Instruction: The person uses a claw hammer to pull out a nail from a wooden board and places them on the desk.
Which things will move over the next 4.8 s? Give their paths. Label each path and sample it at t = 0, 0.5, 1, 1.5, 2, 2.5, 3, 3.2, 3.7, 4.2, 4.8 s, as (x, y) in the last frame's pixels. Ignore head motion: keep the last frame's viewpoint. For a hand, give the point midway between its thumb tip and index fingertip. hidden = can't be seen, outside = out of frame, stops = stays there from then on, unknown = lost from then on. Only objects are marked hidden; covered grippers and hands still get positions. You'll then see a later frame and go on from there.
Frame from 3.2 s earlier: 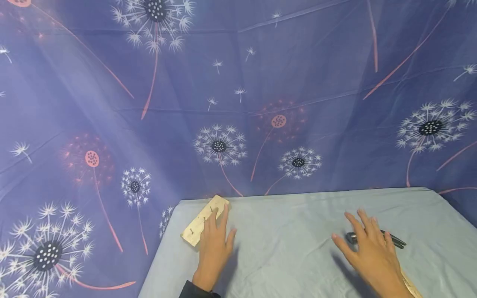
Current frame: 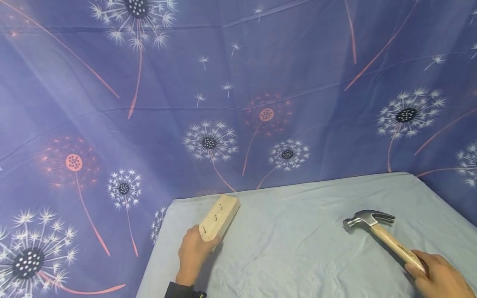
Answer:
claw hammer with wooden handle: (393, 243) (392, 244) (372, 247) (358, 249) (357, 270) (352, 280) (347, 259) (346, 249) (350, 246) (353, 239) (342, 221)
small wooden board: (219, 219) (251, 223) (284, 236) (305, 247) stops
small metal nail: (221, 207) (254, 210) (289, 222) (311, 236) stops
small metal nail: (215, 218) (247, 221) (281, 234) (302, 246) stops
small metal nail: (205, 229) (235, 233) (266, 245) (286, 259) hidden hidden hidden hidden hidden hidden hidden
left hand: (212, 238) (242, 241) (274, 253) (295, 266) (293, 244) (294, 267) (287, 256) (284, 252) (292, 253) (304, 270) (286, 249)
right hand: (417, 263) (410, 259) (390, 260) (372, 260) (361, 275) (349, 285) (366, 286) (359, 273) (356, 243) (352, 234) (340, 212)

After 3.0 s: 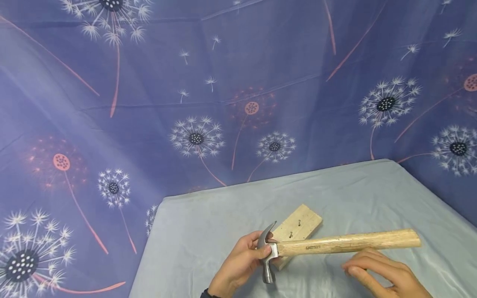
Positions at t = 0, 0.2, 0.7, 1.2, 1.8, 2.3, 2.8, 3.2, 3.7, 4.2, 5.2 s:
claw hammer with wooden handle: (332, 245) (330, 237) (335, 233) (337, 227) (327, 210) (311, 206) (306, 201) (303, 196) (308, 198) (311, 197) (321, 195)
left hand: (276, 247) (273, 243) (281, 243) (292, 259) (275, 239) (283, 248) stops
right hand: (349, 269) (343, 258) (340, 230) (336, 222) (324, 201) (307, 187) (301, 181) (301, 182) (306, 187) (309, 192) (321, 189)

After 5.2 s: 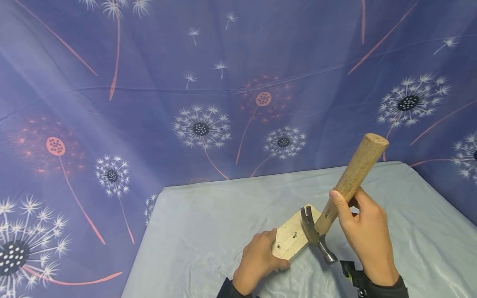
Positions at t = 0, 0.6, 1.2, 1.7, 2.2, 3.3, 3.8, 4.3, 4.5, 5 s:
claw hammer with wooden handle: (337, 200) (334, 204) (332, 210) (331, 215) (333, 214) (334, 216) (338, 215) (331, 219) (325, 220) (314, 218)
small metal nail: (307, 217) (299, 219) (297, 225) (290, 230) (284, 228) (241, 238) stops
left hand: (285, 251) (286, 251) (288, 238) (296, 236) (286, 229) (244, 239) (244, 239) (270, 235) (281, 246) (286, 255)
right hand: (337, 194) (335, 196) (331, 201) (330, 208) (332, 209) (332, 207) (337, 205) (330, 204) (324, 205) (309, 202)

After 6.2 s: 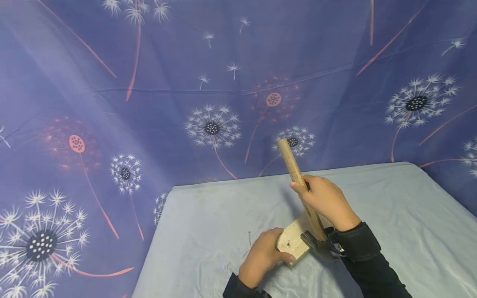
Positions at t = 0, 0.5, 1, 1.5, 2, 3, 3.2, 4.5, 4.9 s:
claw hammer with wooden handle: (309, 209) (307, 202) (315, 204) (319, 208) (325, 209) (340, 208) (345, 209) (345, 211) (348, 212)
small metal nail: hidden hidden (301, 230) (302, 229) (304, 230) (305, 225) (305, 226) (300, 229) (303, 242)
left hand: (294, 251) (294, 251) (294, 253) (292, 254) (293, 253) (294, 252) (295, 242) (301, 235) (309, 247)
right hand: (296, 187) (300, 179) (312, 187) (317, 194) (324, 197) (340, 200) (345, 200) (345, 205) (347, 204)

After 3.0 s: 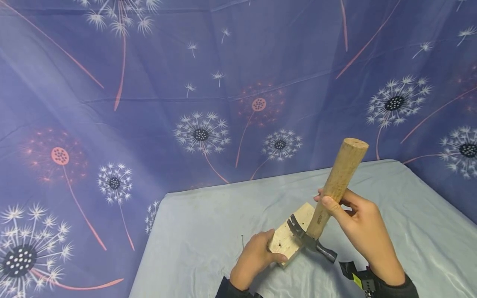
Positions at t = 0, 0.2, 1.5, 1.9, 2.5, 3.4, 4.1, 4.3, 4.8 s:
claw hammer with wooden handle: (326, 205) (330, 206) (331, 208) (333, 209) (334, 204) (351, 205) (340, 206) (331, 209) (297, 215)
small metal nail: (293, 223) (293, 224) (289, 225) (292, 238) (285, 226) (240, 235) (239, 237) stops
left hand: (286, 253) (286, 243) (291, 234) (300, 247) (287, 231) (238, 242) (247, 231) (267, 238) (282, 249)
right hand: (325, 197) (330, 198) (330, 202) (332, 201) (334, 196) (349, 195) (337, 195) (326, 197) (290, 204)

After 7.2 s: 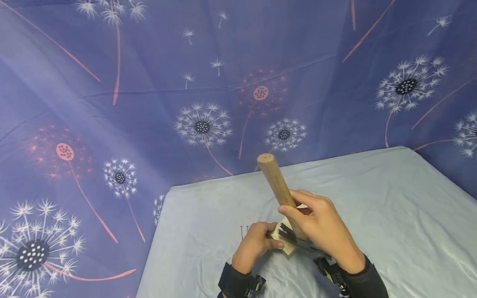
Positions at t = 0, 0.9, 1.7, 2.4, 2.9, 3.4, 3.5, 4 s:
claw hammer with wooden handle: (288, 205) (337, 192) (329, 196) (328, 200) stops
small metal nail: (285, 231) (296, 215) (291, 221) (289, 220) (257, 210) (241, 218) (240, 221) (236, 229)
left hand: (287, 239) (285, 241) (296, 228) (289, 224) (258, 213) (243, 222) (242, 225) (239, 232)
right hand: (283, 202) (343, 186) (331, 191) (330, 195) (327, 195) stops

